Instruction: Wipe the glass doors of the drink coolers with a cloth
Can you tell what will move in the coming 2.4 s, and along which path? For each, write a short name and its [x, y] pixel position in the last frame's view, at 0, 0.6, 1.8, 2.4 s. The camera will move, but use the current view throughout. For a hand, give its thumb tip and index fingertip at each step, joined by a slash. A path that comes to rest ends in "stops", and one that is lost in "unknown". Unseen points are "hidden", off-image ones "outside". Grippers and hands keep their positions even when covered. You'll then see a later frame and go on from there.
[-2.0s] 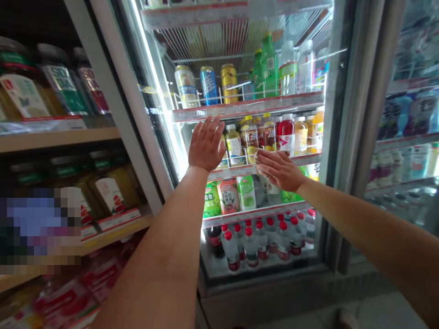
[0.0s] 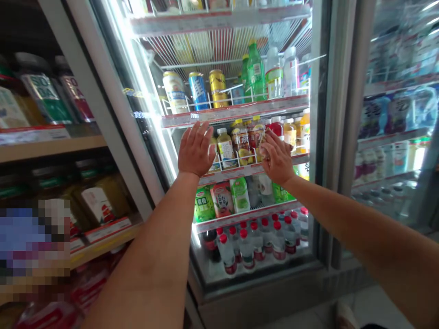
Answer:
beige and brown patterned cloth: [268, 149] [258, 150] [249, 154] [253, 141]
right hand: [265, 159]/[258, 145] [253, 160]/[245, 149] [246, 165]/[236, 153] [249, 150]/[241, 137]

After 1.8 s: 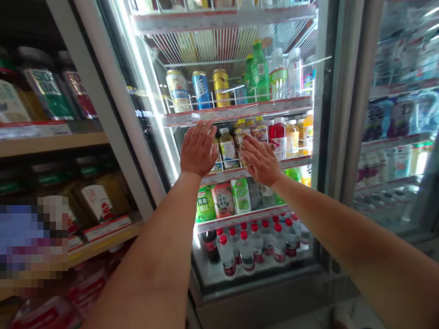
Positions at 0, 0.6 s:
beige and brown patterned cloth: [252, 154] [256, 140]
right hand: [248, 164]/[238, 152] [252, 149]/[245, 135]

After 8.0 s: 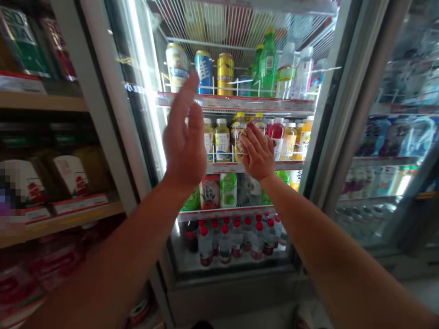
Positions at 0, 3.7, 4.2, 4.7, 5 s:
beige and brown patterned cloth: [252, 143] [242, 164] [237, 162] [243, 162] [253, 164]
left hand: [213, 127]/[206, 101] [238, 170]/[236, 151] [229, 166]/[228, 143] [231, 167]/[244, 159] [233, 167]/[233, 148]

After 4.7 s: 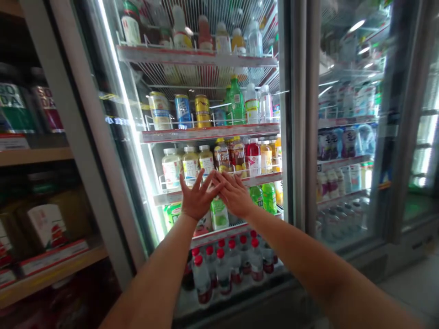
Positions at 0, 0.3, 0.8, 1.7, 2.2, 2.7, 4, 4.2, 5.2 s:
beige and brown patterned cloth: [227, 183] [236, 183] [242, 177] [237, 171] [240, 181] [250, 175] stops
left hand: [216, 189]/[226, 181] [219, 189]/[215, 173] [216, 187]/[215, 172] [212, 186]/[215, 172] [212, 186]/[216, 171] [212, 187]/[215, 171] [215, 214]/[216, 198] stops
right hand: [218, 193]/[211, 179] [230, 186]/[224, 179] [235, 184]/[228, 172] [232, 178]/[224, 165] [238, 187]/[230, 174] [244, 181]/[242, 165] stops

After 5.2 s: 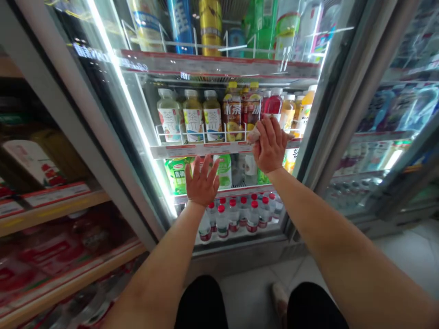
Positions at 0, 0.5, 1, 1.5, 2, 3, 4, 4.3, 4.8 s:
beige and brown patterned cloth: [264, 134] [265, 136] [264, 136] [264, 136] [251, 170] [236, 170] [236, 155] [251, 93] [251, 94]
left hand: [217, 175]/[219, 160] [217, 175]/[219, 160] [217, 176]/[219, 161] [217, 176]/[219, 161] [217, 176]/[219, 160] [216, 176]/[218, 160] [215, 175]/[216, 160] [215, 174]/[217, 159] [199, 117]/[189, 88]
right hand: [257, 142]/[256, 124] [257, 143]/[256, 123] [256, 142]/[256, 124] [257, 142]/[256, 122] [248, 177]/[234, 169] [232, 174]/[219, 166] [230, 160]/[220, 145] [241, 107]/[236, 80] [239, 102]/[239, 72]

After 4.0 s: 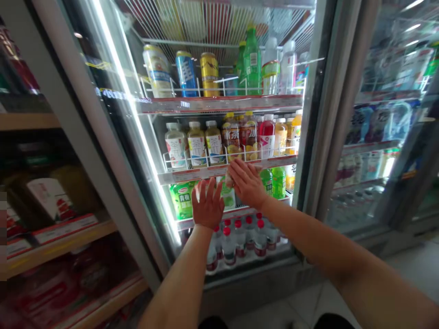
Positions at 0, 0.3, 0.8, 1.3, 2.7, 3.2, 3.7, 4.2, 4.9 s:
beige and brown patterned cloth: [239, 176] [248, 123] [248, 124] [248, 127] [265, 105] [256, 111] [272, 104] [273, 110] [271, 111]
left hand: [221, 197]/[222, 183] [221, 196]/[222, 181] [205, 147]/[197, 125] [207, 108]/[205, 78] [208, 106]/[206, 77] [209, 109]/[207, 78] [206, 108]/[206, 77] [204, 108]/[205, 75] [180, 146]/[179, 122]
right hand: [235, 181]/[224, 169] [241, 135]/[234, 115] [239, 131]/[236, 108] [239, 133]/[230, 118] [260, 107]/[252, 88] [252, 116]/[241, 97] [264, 111]/[259, 92] [261, 114]/[256, 93] [268, 112]/[263, 92]

